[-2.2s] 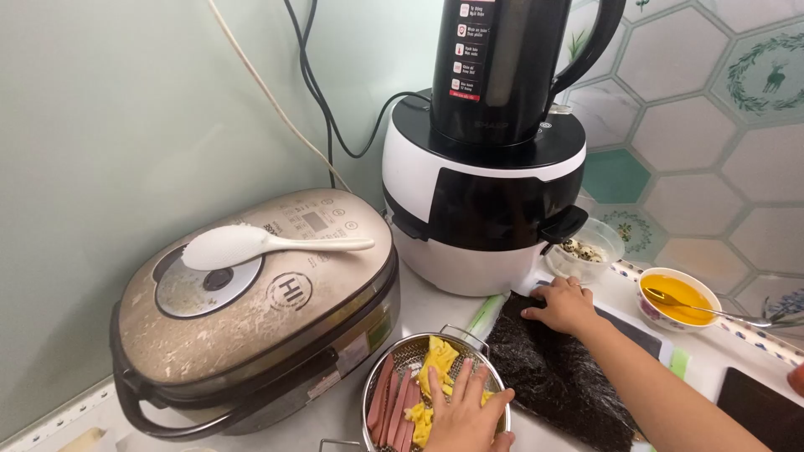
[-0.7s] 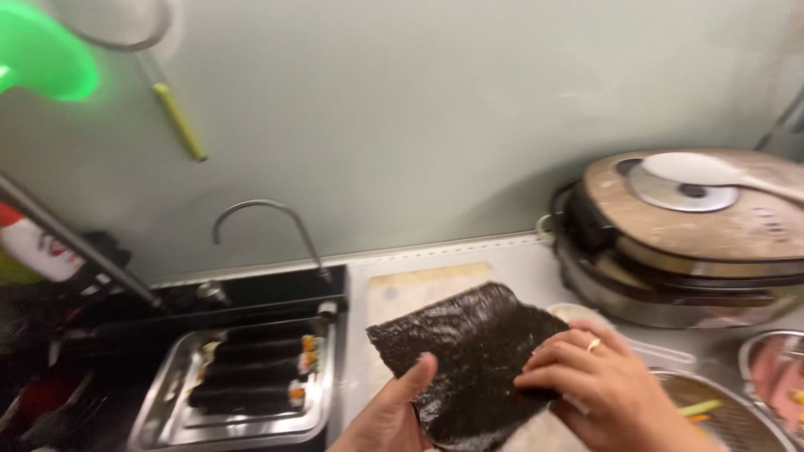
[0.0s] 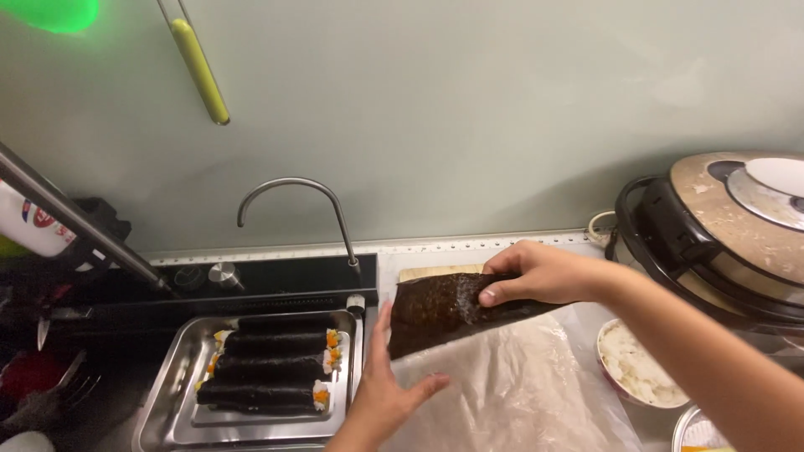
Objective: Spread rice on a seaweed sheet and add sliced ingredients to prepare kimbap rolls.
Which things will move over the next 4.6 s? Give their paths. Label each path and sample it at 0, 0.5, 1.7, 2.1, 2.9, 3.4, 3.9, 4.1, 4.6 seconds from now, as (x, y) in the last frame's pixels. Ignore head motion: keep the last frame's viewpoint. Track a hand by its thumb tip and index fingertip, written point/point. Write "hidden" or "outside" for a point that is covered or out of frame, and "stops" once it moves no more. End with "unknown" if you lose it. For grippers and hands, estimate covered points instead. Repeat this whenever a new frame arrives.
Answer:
dark seaweed sheet: (462, 309) (491, 354) (484, 373) stops
small white plastic rice spoon: (698, 372) (698, 372) (698, 372) (698, 372) (690, 341) (638, 372) (638, 368) (658, 344) (459, 383)
left hand: (445, 366)/(396, 297) (450, 391)/(455, 363) (468, 449)/(456, 396) (476, 446)/(461, 381) (626, 412)/(590, 382) (622, 403)/(628, 379) (620, 397)/(612, 386) (587, 425)/(577, 388) outside/(466, 440)
right hand: (482, 301)/(490, 304) (484, 297)/(485, 294) (531, 356)/(517, 330) (545, 433)/(527, 380) (717, 367)/(711, 346) (662, 389)/(639, 373) (662, 374)/(647, 370) (680, 350)/(664, 349) (483, 382)/(475, 375)

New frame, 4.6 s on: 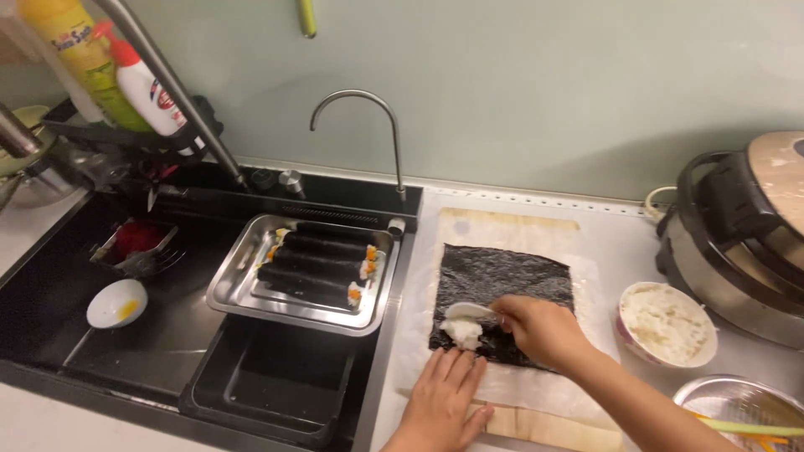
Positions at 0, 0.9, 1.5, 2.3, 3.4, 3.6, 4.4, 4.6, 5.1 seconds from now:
small white plastic rice spoon: (482, 313) (488, 267) (486, 271) (517, 303) (676, 335) (665, 346) (527, 285) (486, 276) (476, 280)
left hand: (491, 410)/(479, 360) (489, 410)/(480, 358) (491, 411)/(477, 361) (474, 398)/(487, 368) (656, 362)/(664, 354) (645, 362)/(650, 348) (456, 383)/(465, 357) (451, 393)/(449, 354) (455, 387)/(452, 359)
right hand: (505, 316)/(499, 311) (490, 274)/(506, 278) (490, 274)/(503, 285) (524, 302)/(536, 307) (704, 341)/(694, 336) (682, 344)/(680, 341) (547, 289)/(543, 288) (505, 278)/(504, 274) (480, 280)/(501, 281)

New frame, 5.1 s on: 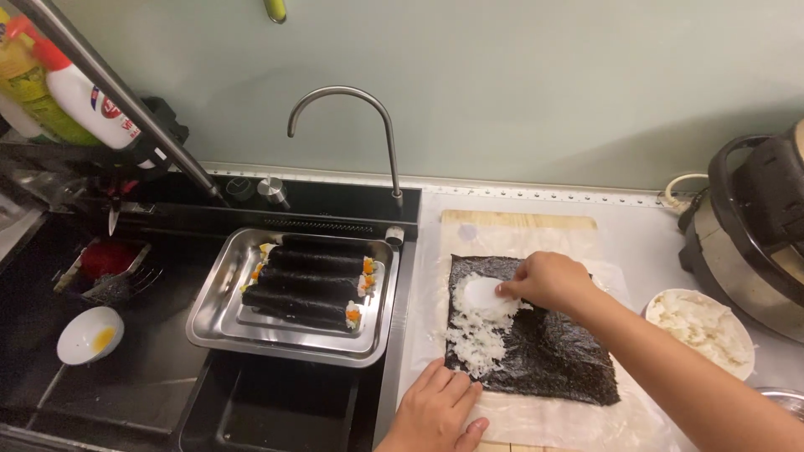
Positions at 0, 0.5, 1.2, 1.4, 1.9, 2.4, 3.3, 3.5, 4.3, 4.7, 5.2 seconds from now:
small white plastic rice spoon: (492, 293) (503, 295) (480, 299) (489, 273) (488, 311) (503, 324) (712, 298) (761, 324) (710, 365) (724, 334) (583, 306)
left hand: (482, 425)/(475, 390) (482, 424)/(475, 391) (481, 430)/(474, 393) (482, 430)/(472, 392) (479, 432)/(472, 392) (479, 436)/(471, 386) (455, 424)/(468, 395) outside/(518, 397) (689, 362)/(706, 366) (626, 410)/(620, 357) outside/(556, 419)
right hand: (498, 295)/(522, 294) (512, 292)/(537, 299) (486, 302)/(512, 299) (491, 276)/(518, 279) (491, 315)/(519, 317) (515, 324)/(531, 333) (743, 316)/(743, 313) outside/(797, 333) (723, 361)/(717, 365) (748, 338)/(742, 339) (603, 330)/(605, 330)

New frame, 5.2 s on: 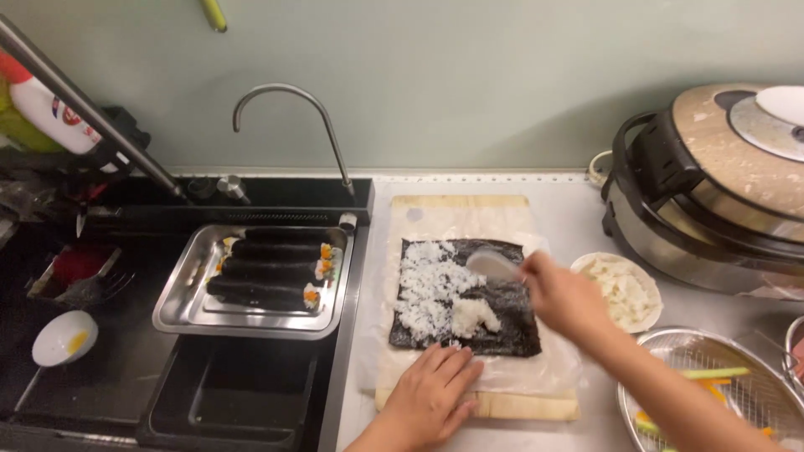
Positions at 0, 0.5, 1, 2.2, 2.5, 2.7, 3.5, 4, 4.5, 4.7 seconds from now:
small white plastic rice spoon: (505, 267) (495, 271) (470, 317) (597, 265) (647, 279) (637, 288) (619, 303) (501, 270) (478, 284) (483, 270)
left hand: (472, 406)/(478, 363) (477, 407)/(479, 357) (476, 404)/(477, 360) (469, 417)/(474, 360) (513, 357)/(517, 317) (588, 340)/(577, 323) (601, 324)/(606, 327) (403, 243)/(400, 240) (393, 239)/(382, 239) (393, 293)/(378, 285)
right hand: (522, 286)/(525, 286) (500, 274)/(518, 275) (477, 315)/(492, 315) (617, 277)/(620, 269) (696, 288)/(681, 283) (683, 293)/(662, 289) (638, 302)/(630, 305) (519, 275)/(515, 272) (485, 282)/(500, 288) (489, 270)/(506, 276)

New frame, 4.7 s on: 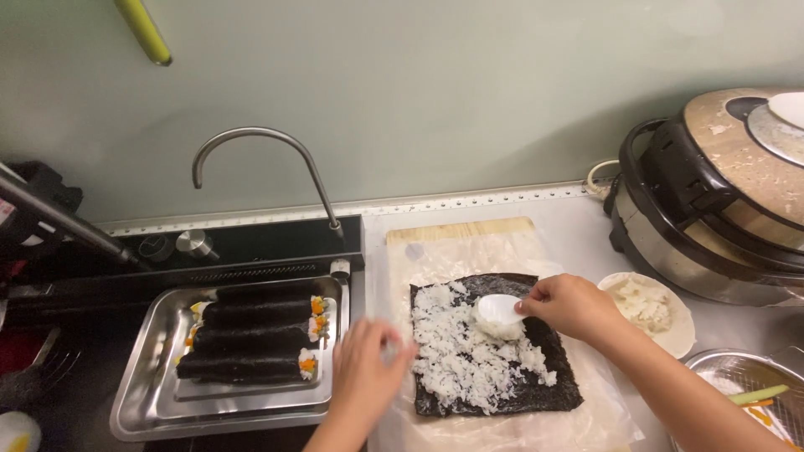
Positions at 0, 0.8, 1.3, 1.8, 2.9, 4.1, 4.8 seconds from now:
small white plastic rice spoon: (509, 309) (530, 282) (541, 314) (560, 272) (544, 274) (543, 269) (504, 292)
left hand: (418, 351)/(398, 344) (427, 410)/(407, 401) (426, 410)/(407, 403) (428, 408)/(407, 402) (419, 403)/(400, 383) (507, 270)/(498, 263) (506, 270)/(495, 263)
right hand: (517, 309)/(534, 313) (537, 285)/(555, 286) (544, 316)/(565, 318) (573, 276)/(585, 278) (553, 274)/(566, 272) (551, 272)/(566, 273) (516, 289)/(524, 291)

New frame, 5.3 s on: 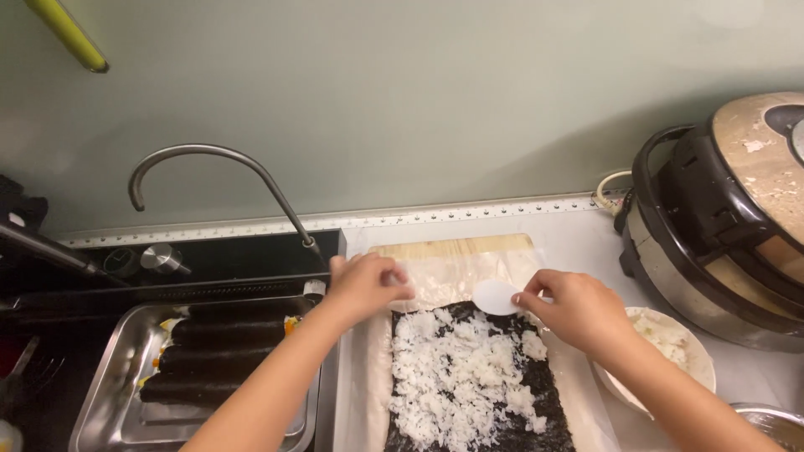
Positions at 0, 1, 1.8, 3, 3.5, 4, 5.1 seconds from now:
small white plastic rice spoon: (506, 298) (546, 320) (529, 312) (667, 392) (619, 364) (539, 414) (532, 359)
left hand: (415, 297)/(403, 285) (397, 316)/(388, 314) (396, 319)/(394, 319) (656, 440)/(655, 401) outside outside outside
right hand: (515, 302)/(531, 302) (557, 322)/(573, 320) (534, 316)/(549, 317) (686, 392)/(683, 385) (641, 369)/(640, 373) (556, 412)/(566, 403) (540, 359)/(556, 353)

